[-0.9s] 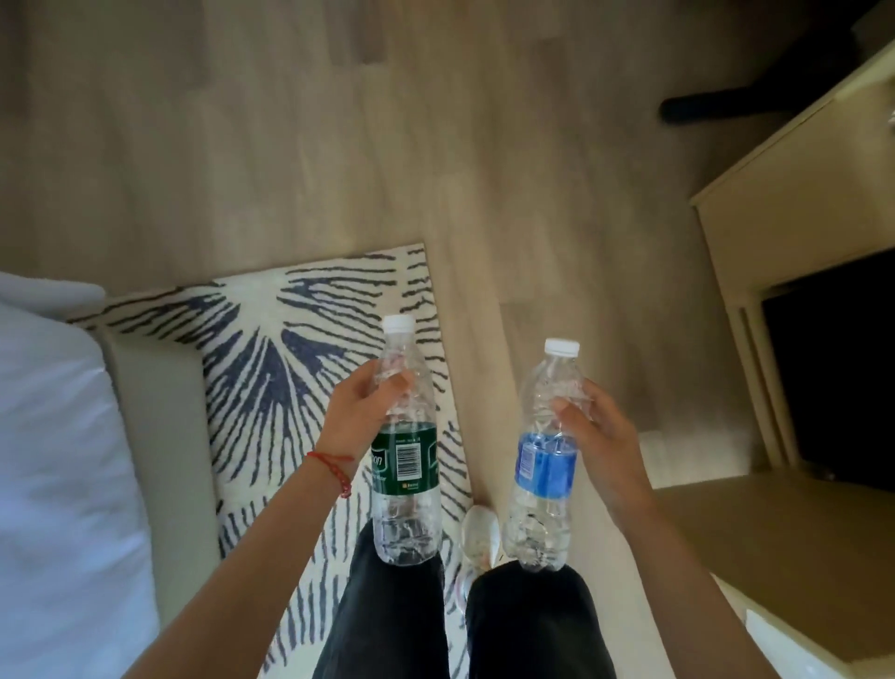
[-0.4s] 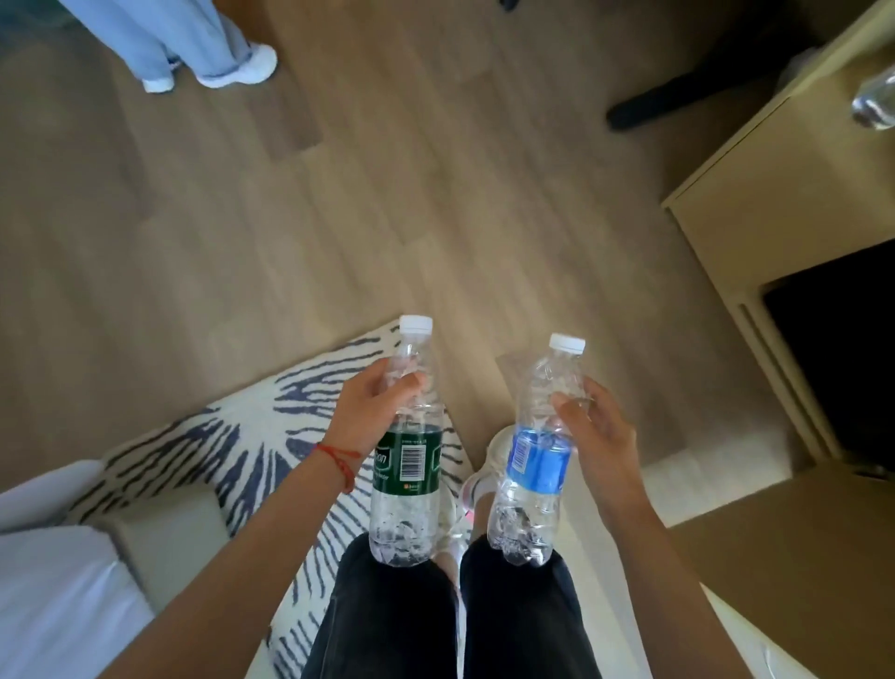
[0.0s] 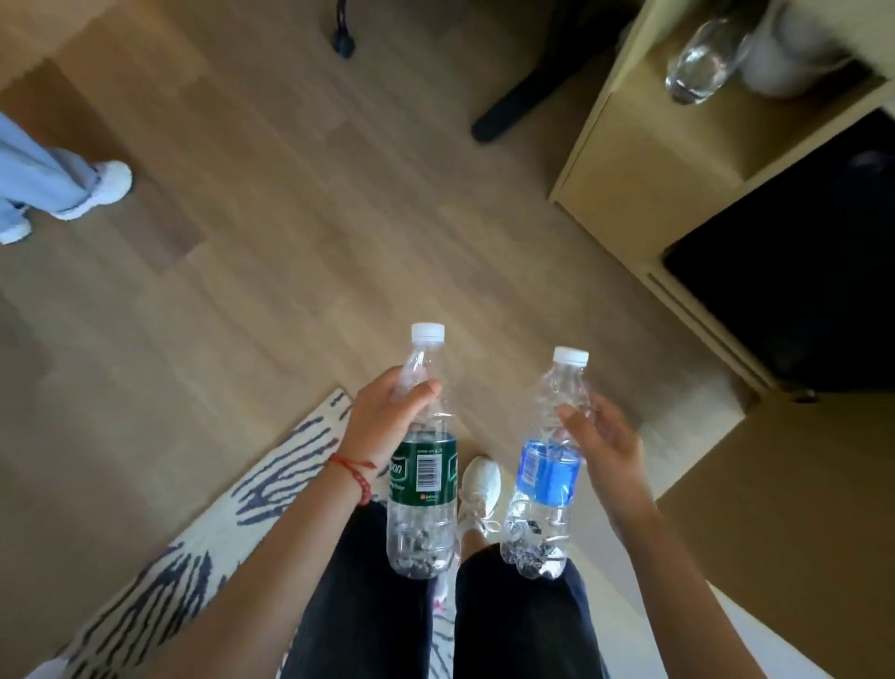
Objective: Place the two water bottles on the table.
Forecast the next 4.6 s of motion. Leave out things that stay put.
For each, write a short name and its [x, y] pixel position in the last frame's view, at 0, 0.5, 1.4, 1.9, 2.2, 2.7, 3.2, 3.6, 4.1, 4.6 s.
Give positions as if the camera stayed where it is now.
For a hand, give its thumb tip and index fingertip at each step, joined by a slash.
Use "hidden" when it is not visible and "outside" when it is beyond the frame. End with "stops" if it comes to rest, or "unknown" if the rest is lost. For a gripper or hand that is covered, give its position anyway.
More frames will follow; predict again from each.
green-label water bottle: [424, 455] [512, 367] outside outside hidden hidden hidden hidden hidden hidden
blue-label water bottle: [550, 465] [633, 448] outside hidden hidden hidden hidden hidden hidden hidden
left hand: [441, 378]/[432, 391] [562, 310]/[560, 308] outside unknown
right hand: [558, 407]/[563, 390] [679, 403]/[688, 386] outside unknown

